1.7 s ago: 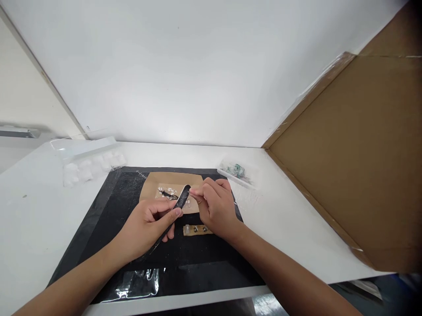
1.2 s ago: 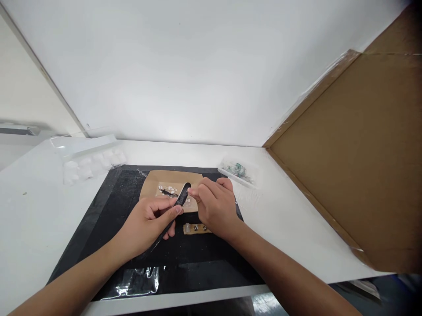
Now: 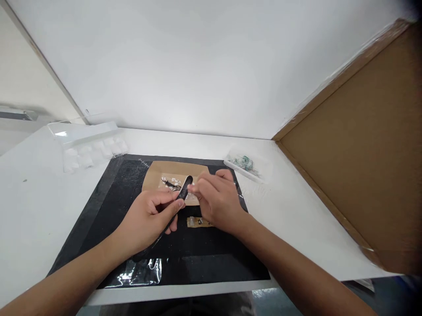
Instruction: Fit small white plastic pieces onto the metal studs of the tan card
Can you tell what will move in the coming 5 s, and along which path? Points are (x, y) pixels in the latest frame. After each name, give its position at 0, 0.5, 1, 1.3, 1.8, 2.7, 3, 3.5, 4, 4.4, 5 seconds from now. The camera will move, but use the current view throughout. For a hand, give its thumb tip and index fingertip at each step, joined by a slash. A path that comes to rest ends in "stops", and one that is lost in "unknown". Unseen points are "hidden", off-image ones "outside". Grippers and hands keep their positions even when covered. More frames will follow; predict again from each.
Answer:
black nail file: (173, 211) (173, 210) (174, 205) (173, 199) (169, 196) (165, 194) (166, 193) (166, 195) (168, 198) (170, 201) (172, 202)
small translucent plastic nail tip: (189, 190) (185, 191) (189, 187) (196, 183) (197, 180) (194, 182) (199, 179) (193, 184) (192, 185) (195, 182) (195, 183)
left hand: (186, 199)/(180, 222) (186, 200)/(178, 224) (184, 198)/(177, 221) (183, 195)/(183, 206) (185, 193)/(187, 178) (179, 191)/(180, 177) (179, 191)/(181, 177) (180, 192)/(179, 179) (184, 196)/(184, 182) (186, 197)/(189, 189) (186, 197)/(192, 192)
right hand: (193, 186)/(197, 197) (194, 185)/(196, 196) (194, 182)/(196, 192) (199, 181)/(198, 183) (198, 181)/(198, 179) (197, 185)/(193, 181) (204, 180)/(200, 178) (198, 188)/(194, 185) (197, 188)/(192, 184) (198, 183)/(198, 178) (198, 183)/(198, 189)

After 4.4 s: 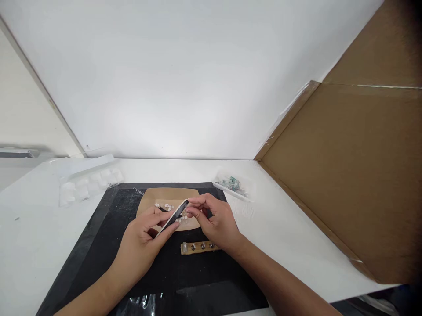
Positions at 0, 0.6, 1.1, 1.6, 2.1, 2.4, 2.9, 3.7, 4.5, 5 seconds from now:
black nail file: (163, 227) (165, 228) (162, 228) (163, 226) (162, 224) (153, 216) (151, 213) (144, 213) stops
small translucent plastic nail tip: (186, 206) (186, 208) (182, 212) (183, 211) (182, 212) (189, 203) (193, 201) (183, 218) (186, 229) (187, 239)
left hand: (178, 222)/(181, 214) (177, 221)/(183, 217) (177, 222)/(183, 219) (175, 222)/(182, 218) (176, 220)/(180, 213) (165, 210)/(165, 200) (164, 211)/(169, 202) (172, 216)/(183, 211) (184, 225)/(184, 223) (188, 234)/(189, 233)
right hand: (188, 207)/(188, 203) (188, 208)/(189, 213) (185, 210)/(187, 220) (187, 210)/(187, 219) (187, 207)/(189, 217) (191, 203)/(195, 208) (194, 202)/(196, 202) (184, 222)/(191, 217) (178, 239)/(194, 232) (183, 264)/(194, 232)

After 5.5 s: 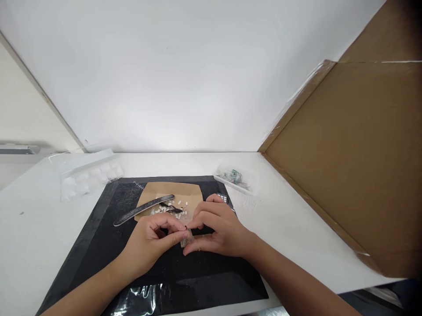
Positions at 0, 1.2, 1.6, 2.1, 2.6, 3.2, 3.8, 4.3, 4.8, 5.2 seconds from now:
small translucent plastic nail tip: (188, 236) (194, 238) (193, 238) (194, 238) (194, 239) (195, 238) (195, 239) (194, 239) (194, 239) (197, 237)
left hand: (190, 232)/(187, 236) (181, 248)/(187, 251) (182, 250)/(189, 252) (186, 246)/(197, 244) (190, 246)/(195, 245) (193, 246)/(190, 250) (192, 246)/(192, 248) (191, 246)/(196, 245) (188, 246)/(195, 246) (182, 236)/(192, 235)
right hand: (183, 257)/(193, 229) (189, 256)/(196, 232) (190, 258)/(195, 231) (189, 257)/(195, 231) (189, 257)/(195, 231) (189, 257)/(198, 231) (190, 254)/(196, 231) (191, 252)/(196, 232) (192, 253)/(194, 232) (196, 251)/(197, 229)

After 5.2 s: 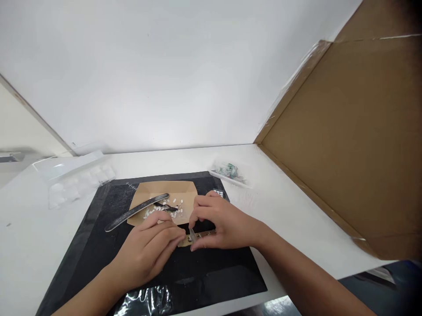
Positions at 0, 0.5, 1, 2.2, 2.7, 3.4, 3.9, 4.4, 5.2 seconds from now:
small translucent plastic nail tip: (193, 236) (214, 197) (215, 200) (211, 190) (206, 208) (194, 222) (192, 232) (190, 236) (207, 226)
left hand: (177, 237)/(186, 235) (177, 236)/(190, 221) (192, 243)/(193, 237) (189, 241)/(194, 241) (190, 241)/(195, 240) (184, 231)/(188, 225) (185, 231)/(189, 227) (189, 233)/(184, 234) (189, 258)/(186, 267)
right hand: (192, 251)/(192, 229) (212, 204)/(215, 196) (215, 208)/(214, 200) (213, 192)/(209, 189) (209, 213)/(205, 209) (197, 229)/(197, 222) (190, 241)/(195, 228) (187, 252)/(191, 230) (207, 241)/(204, 221)

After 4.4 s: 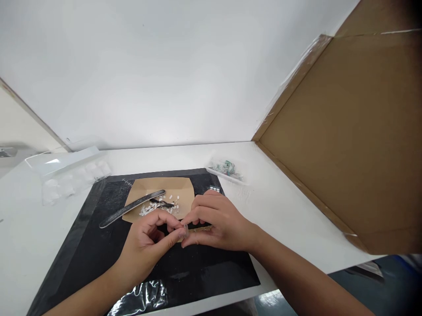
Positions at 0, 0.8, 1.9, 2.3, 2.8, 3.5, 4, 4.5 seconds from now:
small translucent plastic nail tip: (185, 232) (202, 222) (195, 233) stops
left hand: (183, 229)/(179, 230) (183, 253)/(179, 262) (187, 283)/(174, 297) (188, 284)/(175, 295) (190, 284)/(173, 294) (189, 283)/(175, 293) (188, 246)/(197, 235) (191, 246)/(197, 235)
right hand: (181, 247)/(186, 226) (201, 236)/(199, 218) (195, 248)/(194, 230) (196, 247)/(193, 229) (195, 248)/(194, 230) stops

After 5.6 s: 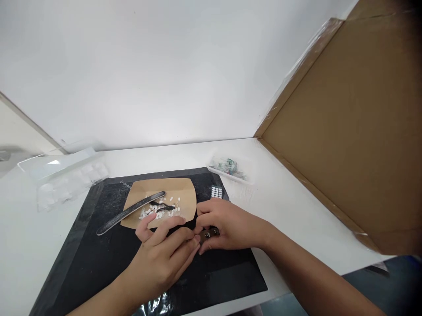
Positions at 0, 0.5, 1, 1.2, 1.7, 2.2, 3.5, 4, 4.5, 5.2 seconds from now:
small translucent plastic nail tip: (200, 239) (198, 239) (199, 239) (198, 239) (198, 239) (200, 224) (211, 208) hidden hidden hidden
left hand: (194, 245)/(199, 241) (193, 242)/(197, 238) (193, 239)/(195, 238) (194, 237)/(194, 238) (195, 237)/(192, 239) (195, 237)/(193, 240) (188, 237)/(191, 240) (189, 236)/(191, 240) (189, 235)/(189, 247) (190, 238)/(191, 245)
right hand: (200, 253)/(198, 239) (199, 254)/(198, 237) (199, 254)/(198, 237) (198, 256)/(199, 237) (199, 258)/(199, 238) (201, 235)/(198, 222) (218, 194)/(200, 194) (198, 245)/(192, 221) (198, 254)/(192, 223) (198, 248)/(182, 219)

